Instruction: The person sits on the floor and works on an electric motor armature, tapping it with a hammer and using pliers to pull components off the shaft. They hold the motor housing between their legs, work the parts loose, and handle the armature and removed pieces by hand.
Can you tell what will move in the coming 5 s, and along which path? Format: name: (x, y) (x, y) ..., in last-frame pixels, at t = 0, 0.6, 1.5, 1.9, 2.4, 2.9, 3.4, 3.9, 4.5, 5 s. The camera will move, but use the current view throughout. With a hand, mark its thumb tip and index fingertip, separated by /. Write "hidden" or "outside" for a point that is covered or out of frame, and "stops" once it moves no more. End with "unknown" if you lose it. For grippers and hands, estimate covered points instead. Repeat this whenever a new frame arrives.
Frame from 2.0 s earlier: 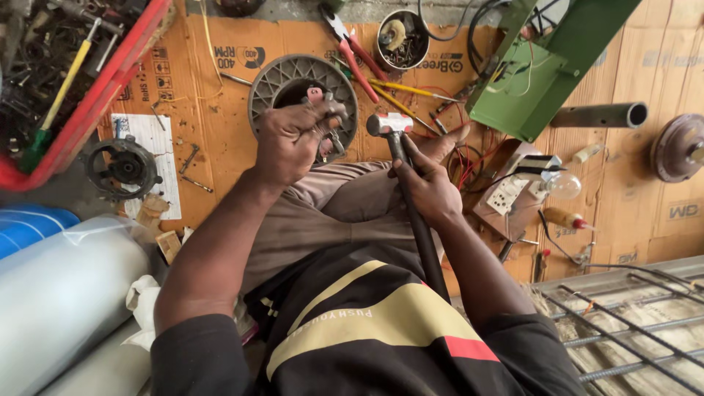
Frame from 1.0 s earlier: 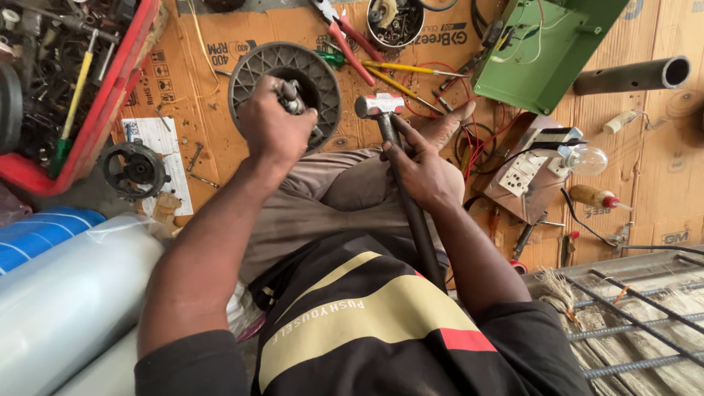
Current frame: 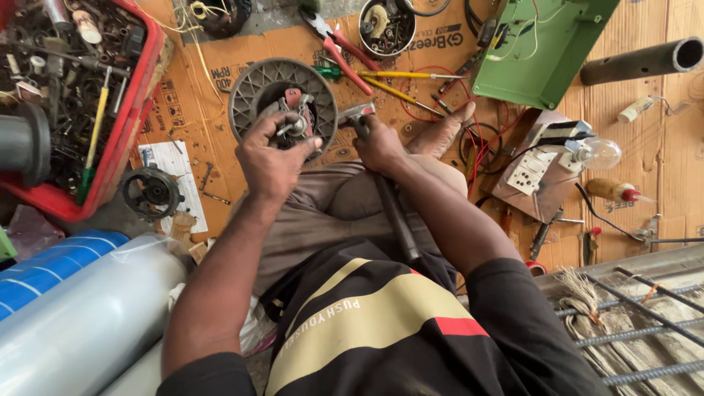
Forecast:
hammer with red and silver head and black handle: (383, 181) (378, 181) (375, 173) (375, 173) (375, 174) (401, 150) (359, 153) (340, 171) (380, 127) (371, 149)
motor armature with metal bracket: (295, 119) (289, 116) (277, 97) (281, 95) (280, 97) (281, 98) (285, 105) (285, 108) (296, 101) (287, 104)
grey ribbed plastic spool: (283, 110) (270, 108) (248, 110) stops
left hand: (316, 140)/(299, 122) (306, 139)/(294, 120) (286, 102)/(280, 83) (288, 97)/(291, 85) (288, 96)/(291, 84) (287, 98)/(291, 81) (293, 100)/(293, 87) (291, 95)/(290, 91) (305, 95)/(308, 82) (293, 106)/(297, 89)
right hand: (349, 136)/(358, 110) (317, 117)/(309, 77) (334, 125)/(352, 108) (339, 132)/(348, 121) (340, 136)/(349, 131) (379, 126)/(384, 68) (330, 138)/(323, 71) (313, 135)/(305, 78) (372, 136)/(367, 62) (352, 144)/(348, 86)

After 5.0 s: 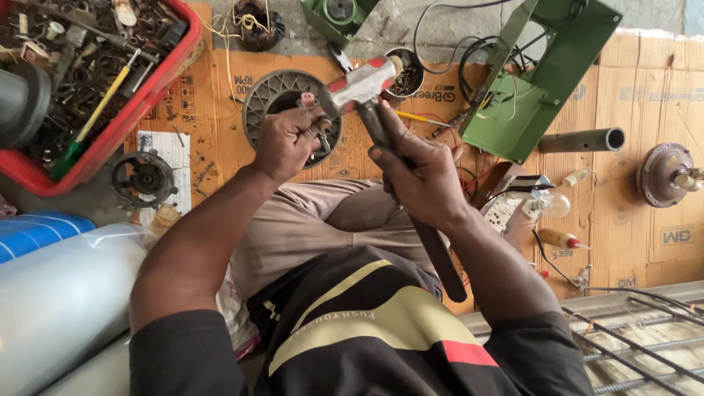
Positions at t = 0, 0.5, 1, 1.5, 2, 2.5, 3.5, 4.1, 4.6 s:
hammer with red and silver head and black handle: (400, 165) (385, 155) (544, 168) (432, 166) (423, 196) (410, 207) (377, 199) (375, 188) (377, 189)
motor armature with metal bracket: (316, 121) (318, 124) (318, 117) (325, 134) (317, 137) (313, 138) (254, 174) (241, 179) (220, 186)
left hand: (321, 124)/(327, 111) (322, 119)/(325, 115) (326, 115)/(328, 100) (334, 126)/(335, 113) (317, 135)/(323, 126) (307, 143)/(308, 133) (156, 191)/(154, 190) (92, 157)/(107, 157) (67, 160)/(80, 159)
right hand: (381, 160)/(386, 113) (368, 156)/(372, 109) (412, 165)/(415, 159) (421, 143)/(435, 100) (407, 169)/(412, 137) (387, 171)/(389, 158) (355, 144)/(353, 136) (355, 135)/(353, 126) (354, 135)/(352, 126)

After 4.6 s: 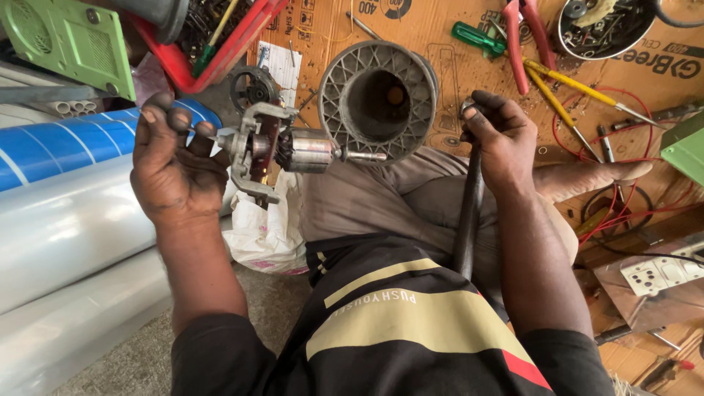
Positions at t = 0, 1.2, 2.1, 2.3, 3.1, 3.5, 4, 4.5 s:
hammer with red and silver head and black handle: (473, 187) (472, 193) (480, 191) (481, 192) (482, 190) (475, 209) stops
motor armature with metal bracket: (284, 151) (267, 159) (269, 159) (268, 158) (338, 128) (368, 135) (379, 138) (378, 123)
left hand: (145, 111)/(163, 105) (160, 118)/(176, 111) (177, 115)/(195, 109) (179, 117)/(196, 111) (268, 96)/(276, 82) (357, 121)/(358, 125) (376, 144)/(382, 125) (384, 147)/(374, 127)
right hand: (471, 111)/(475, 96) (465, 117)/(470, 101) (474, 114)/(477, 98) (474, 114)/(479, 97) (478, 116)/(482, 98) (426, 136)/(431, 105) (440, 114)/(433, 95) (422, 76)/(418, 61)

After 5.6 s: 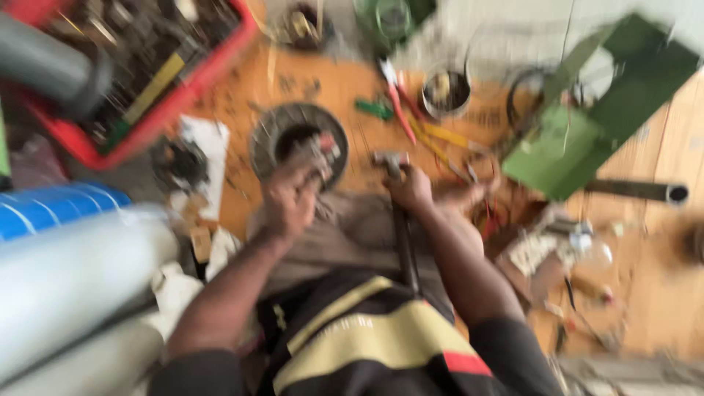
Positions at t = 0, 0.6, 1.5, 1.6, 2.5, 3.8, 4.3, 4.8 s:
hammer with red and silver head and black handle: (400, 220) (397, 214) (426, 219) (426, 213) (396, 206) (396, 211) (415, 225) (407, 202)
left hand: (321, 174)/(324, 163) (312, 166)/(312, 139) (314, 170)/(319, 157) (314, 170)/(319, 158) (324, 167)/(319, 153) (322, 152)/(323, 137) (327, 154)/(323, 138) (331, 157)/(334, 148)
right hand: (374, 174)/(396, 154) (310, 170)/(307, 157) (397, 168)/(409, 144) (408, 174)/(412, 144) (345, 221)/(343, 208) (384, 202)/(386, 193) (386, 209)/(391, 156) (365, 195)/(364, 185)

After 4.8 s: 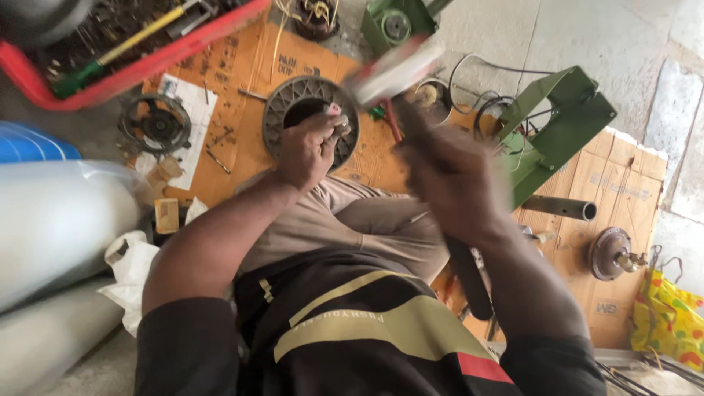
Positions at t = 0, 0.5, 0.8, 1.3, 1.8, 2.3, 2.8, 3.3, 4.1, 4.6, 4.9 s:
hammer with red and silver head and black handle: (435, 165) (421, 189) (441, 191) (438, 212) (450, 190) (436, 180) (459, 194) (394, 195) (404, 195) (404, 195) (388, 194)
motor armature with metal bracket: (336, 121) (331, 117) (333, 113) (355, 128) (347, 125) (334, 126) (345, 119) (335, 132) (333, 113) stops
grey ribbed plastic spool: (310, 122) (310, 122) (310, 122) (310, 122) (310, 122) (310, 122) (310, 122) (310, 122) (316, 109) (307, 112) (304, 111)
left hand: (339, 126)/(345, 116) (342, 115)/(337, 121) (338, 103)/(342, 97) (362, 139)/(361, 128) (354, 131)/(355, 121) (340, 131)/(347, 119) (349, 118)/(350, 112) (343, 142)/(343, 120) (342, 133)/(334, 123) (328, 126)/(332, 104) (332, 120)/(338, 107)
right hand: (406, 148)/(406, 140) (407, 182)/(401, 165) (411, 170)/(419, 126) (414, 179)/(421, 149) (409, 176)/(417, 127) (388, 164)/(395, 127) (439, 158)/(454, 119) (356, 164)/(364, 135) (348, 121)/(340, 96) (328, 89)/(319, 64) (355, 127)/(362, 114)

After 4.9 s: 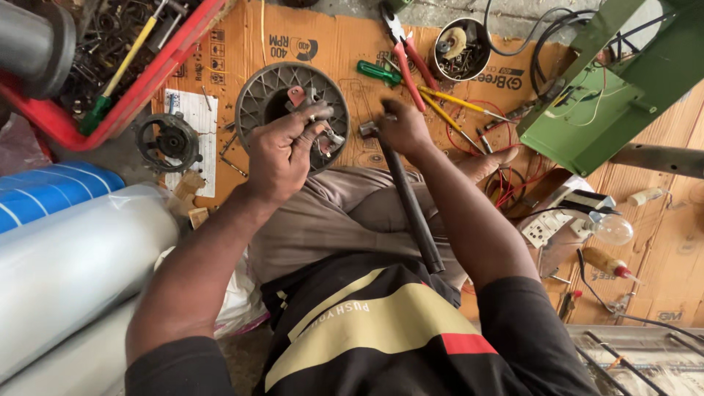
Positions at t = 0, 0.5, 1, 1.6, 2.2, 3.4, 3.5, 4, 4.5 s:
hammer with red and silver head and black handle: (401, 189) (402, 193) (415, 179) (364, 200) (396, 191) (397, 182) (397, 182) (392, 196) (393, 196)
motor armature with metal bracket: (313, 119) (311, 121) (311, 121) (311, 121) (312, 120) (305, 116) stops
grey ribbed plastic spool: (292, 117) (292, 117) (292, 117) (292, 117) (292, 117) (280, 107) stops
left hand: (320, 123)/(322, 108) (315, 128)/(319, 112) (318, 124)/(322, 113) (316, 116)/(322, 117) (317, 119)/(320, 110) (304, 130)/(300, 118) (306, 133)/(300, 122) (295, 134)/(292, 110) (305, 134)/(308, 119)
right hand: (367, 108)/(376, 88) (368, 148)/(381, 142) (406, 144)/(409, 110) (352, 179)/(347, 120) (384, 160)/(393, 105) (341, 108)/(323, 102) (340, 108)/(323, 101) (357, 115)/(353, 116) (362, 143)/(374, 135)

